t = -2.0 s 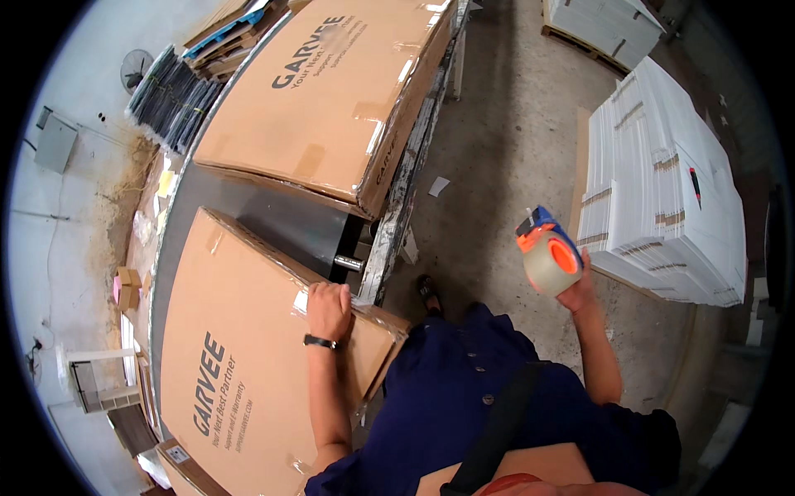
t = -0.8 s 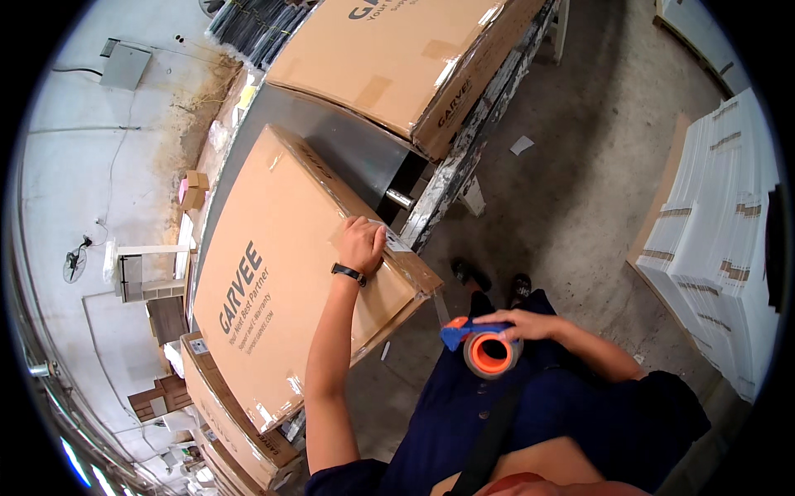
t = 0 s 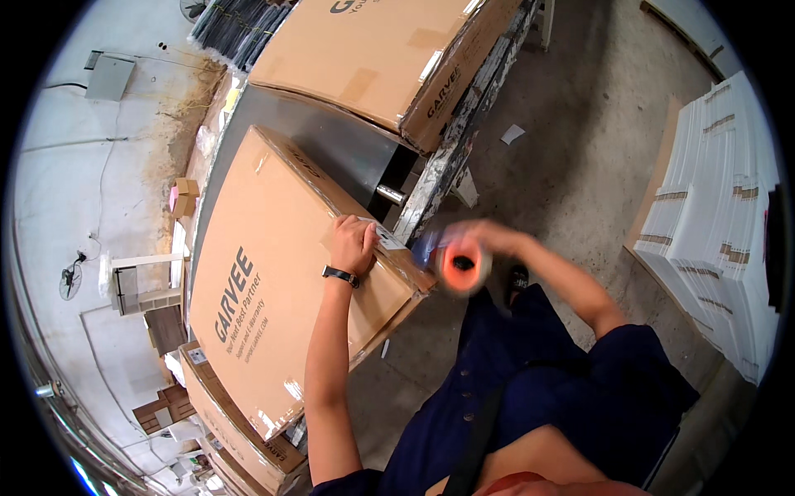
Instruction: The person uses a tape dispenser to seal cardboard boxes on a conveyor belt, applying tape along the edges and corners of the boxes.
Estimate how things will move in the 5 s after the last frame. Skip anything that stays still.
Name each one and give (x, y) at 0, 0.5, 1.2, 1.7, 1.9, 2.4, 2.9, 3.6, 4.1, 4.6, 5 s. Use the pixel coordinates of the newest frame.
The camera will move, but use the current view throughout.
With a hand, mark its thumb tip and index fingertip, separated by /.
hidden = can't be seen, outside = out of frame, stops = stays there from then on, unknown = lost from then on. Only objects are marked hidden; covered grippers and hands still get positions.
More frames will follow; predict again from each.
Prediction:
blue and orange tape dispenser with tape roll: (456, 260) (482, 324) (491, 305) (526, 130) (444, 95) (328, 108) (236, 139) (268, 142) (288, 163) (284, 177) (285, 183)
large flat GARVEE cardboard box: (286, 275) (289, 283) (272, 289) (257, 289) (262, 295) (261, 297) (268, 321) (272, 339) (270, 360) stops
left hand: (375, 225)/(375, 241) (369, 225)/(372, 241) (371, 221)/(371, 229) (359, 207)/(327, 183) (351, 194)/(311, 183) (380, 319)/(352, 331) (418, 293)/(406, 312) (413, 387)/(411, 383) (382, 441)/(376, 437) (360, 443)/(357, 442) (342, 441)/(337, 441)
right hand: (473, 226)/(462, 223) (492, 321)/(471, 302) (491, 301)/(478, 291) (563, 117)/(529, 118) (474, 69)/(443, 82) (336, 75)/(327, 102) (233, 117)/(230, 132) (254, 120)/(261, 139) (283, 143)/(284, 159) (283, 154)/(281, 164) (291, 168)/(281, 160)

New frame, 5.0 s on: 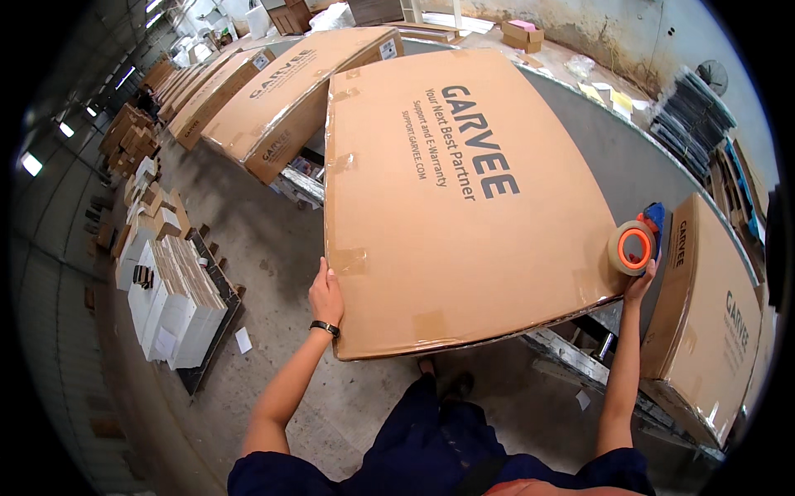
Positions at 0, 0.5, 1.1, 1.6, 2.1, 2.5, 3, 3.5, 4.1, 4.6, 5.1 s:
blue and orange tape dispenser with tape roll: (636, 243) (630, 244) (424, 324) (434, 414) (427, 414) (656, 318) (585, 276) (564, 337) (594, 361) (627, 280) (614, 305)
large flat GARVEE cardboard box: (453, 192) (438, 195) (409, 195) (410, 196) (437, 200) (453, 198) (491, 195) (500, 200) (503, 195) (526, 194) (527, 186)
left hand: (331, 272)/(324, 259) (357, 267)/(346, 244) (404, 305)/(392, 276) (406, 352)/(409, 301) (406, 356)/(418, 311) (458, 349)/(462, 296) (538, 322)/(544, 271) (548, 316)/(548, 273) (599, 294)/(617, 259) (594, 289)/(610, 251) (598, 294)/(615, 257)
right hand: (652, 260)/(654, 243) (653, 261)/(644, 240) (424, 341)/(441, 301) (427, 425)/(443, 399) (422, 399)/(430, 391) (649, 347)/(680, 312) (577, 295)/(580, 273) (536, 339)/(554, 331) (606, 365)/(609, 356) (647, 272)/(635, 277) (632, 296)/(616, 294)

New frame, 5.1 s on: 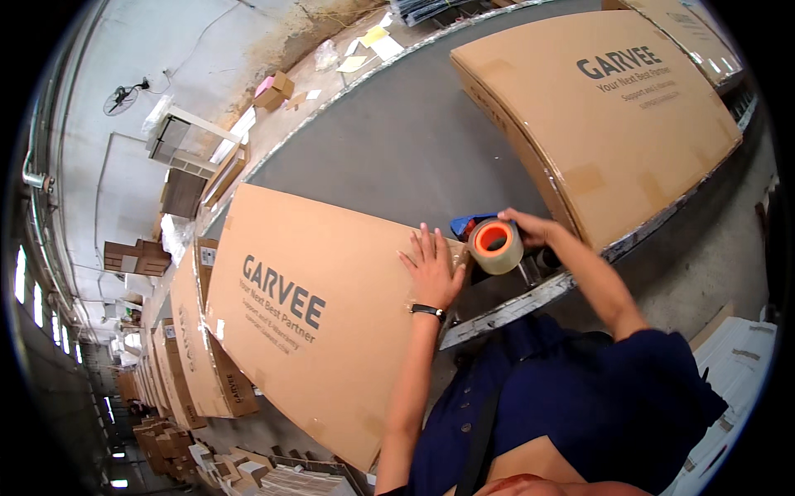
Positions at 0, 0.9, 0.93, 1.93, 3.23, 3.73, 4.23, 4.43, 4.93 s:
blue and orange tape dispenser with tape roll: (491, 242) (505, 335) (513, 322) (522, 322) (491, 247) (486, 295) (404, 463) (407, 462) (366, 473)
large flat GARVEE cardboard box: (317, 304) (326, 311) (324, 309) (330, 309) (318, 322) (310, 336) (292, 363) (291, 368) (285, 369)
left hand: (459, 266)/(434, 232) (456, 288)/(433, 246) (454, 291)/(433, 249) (461, 282)/(433, 249) (425, 305)/(401, 285) (376, 362)/(365, 342) (319, 410)/(309, 398) (319, 406)/(312, 395) (318, 403)/(312, 392)
right hand: (493, 219)/(485, 228) (506, 326)/(487, 316) (516, 314)/(497, 303) (532, 308)/(511, 299) (496, 222)/(485, 219) (500, 286)/(495, 274) (409, 474)/(421, 448) (414, 470)/(417, 449) (373, 480)/(380, 468)

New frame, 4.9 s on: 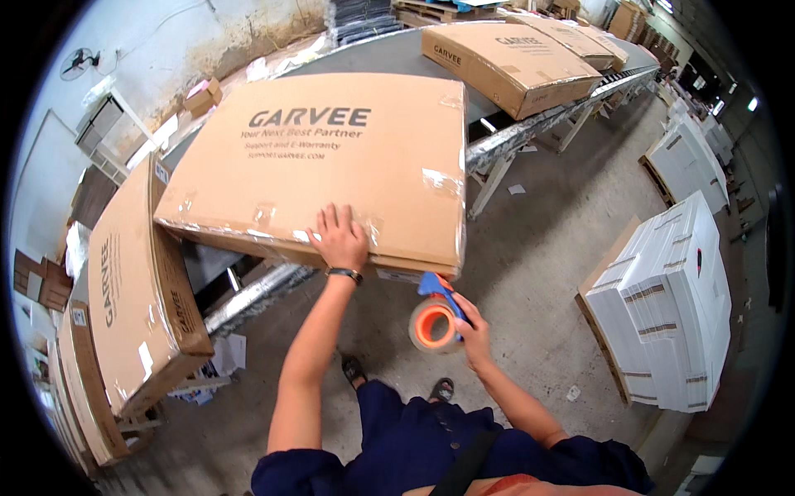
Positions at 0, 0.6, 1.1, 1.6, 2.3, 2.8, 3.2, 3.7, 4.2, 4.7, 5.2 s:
blue and orange tape dispenser with tape roll: (437, 317) (409, 384) (537, 331) (567, 255) (575, 190) (552, 210) (519, 201) (463, 113) (417, 62) (408, 50) (477, 93)
large flat GARVEE cardboard box: (323, 161) (318, 156) (323, 154) (320, 160) (327, 170) (306, 188) (311, 183) (324, 166) (307, 139) (310, 116) (323, 111)
left hand: (351, 223)/(345, 206) (439, 265)/(444, 238) (467, 174)/(458, 144) (455, 107)/(453, 93) (443, 102)/(434, 90) (435, 266)/(404, 251) (407, 301)/(391, 289) (376, 265)/(359, 258) (429, 154)/(404, 181) (431, 133)/(413, 153) (223, 268)/(217, 264)
right hand: (455, 313)/(455, 291) (408, 376)/(412, 362) (541, 327)/(546, 317) (573, 251)/(572, 243) (585, 188)/(579, 182) (561, 193)/(549, 212) (532, 187)/(509, 184) (478, 121)/(478, 114) (437, 63)/(430, 63) (421, 39)/(409, 46) (482, 78)/(475, 90)

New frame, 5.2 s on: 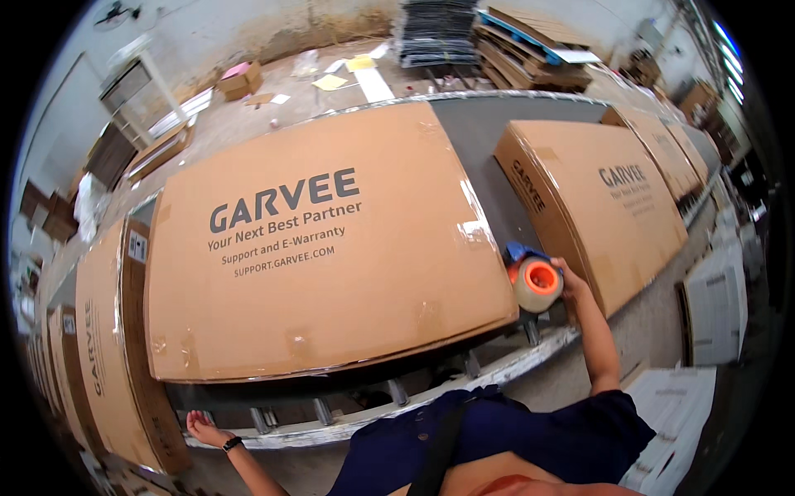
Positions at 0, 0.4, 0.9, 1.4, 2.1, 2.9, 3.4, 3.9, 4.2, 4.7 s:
blue and orange tape dispenser with tape roll: (534, 278) (538, 278) (550, 321) (510, 341) (488, 346) (416, 380) (470, 358) (546, 396) (471, 362) (453, 354)
large flat GARVEE cardboard box: (317, 242) (317, 241) (321, 243) (316, 243) (326, 249) (320, 253) (321, 266) (320, 268) (323, 265) (322, 260)
left hand: (193, 419)/(187, 411) (157, 345)/(154, 344) (165, 347)/(151, 353) (169, 351)/(152, 358) (169, 339)/(178, 335) (167, 349)/(177, 340) (212, 409)/(204, 385) stops
right hand: (551, 258)/(533, 267) (554, 262)/(542, 267) (562, 299)/(546, 300) (526, 350)/(531, 326) (513, 347)/(504, 335) (442, 378)/(428, 367) (499, 356)/(477, 341) (575, 400)/(555, 384) (500, 367)/(482, 352) (478, 348)/(466, 337)

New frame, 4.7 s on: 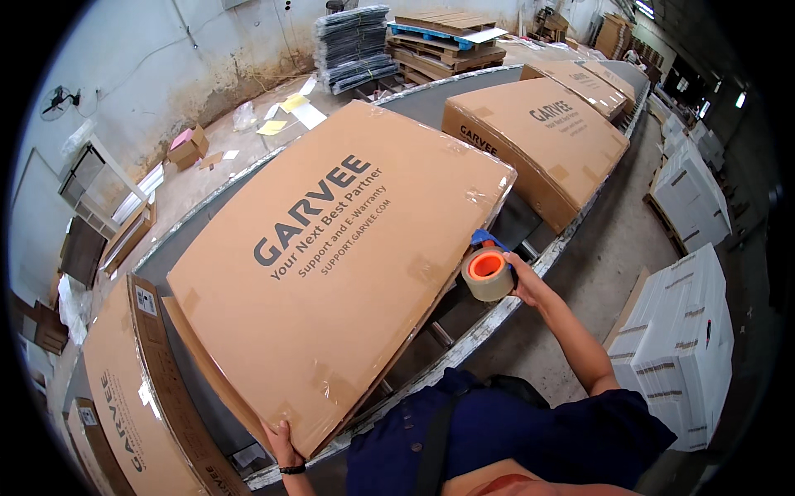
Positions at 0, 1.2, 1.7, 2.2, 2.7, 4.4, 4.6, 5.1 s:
blue and orange tape dispenser with tape roll: (488, 268) (457, 336) (347, 458) (471, 487) (412, 485) (311, 485) (310, 475) (333, 486)
large flat GARVEE cardboard box: (342, 254) (308, 289) (272, 309) hidden hidden (278, 325) (302, 301) (322, 298)
left hand: (283, 420)/(265, 405) (305, 419)/(292, 363) (315, 407)/(306, 357) unknown
right hand: (505, 250)/(491, 253) (473, 327)/(469, 315) (353, 466)/(367, 439) outside/(488, 477) (435, 495)/(422, 473) (312, 476)/(316, 466) (291, 462)/(311, 456) outside/(333, 476)

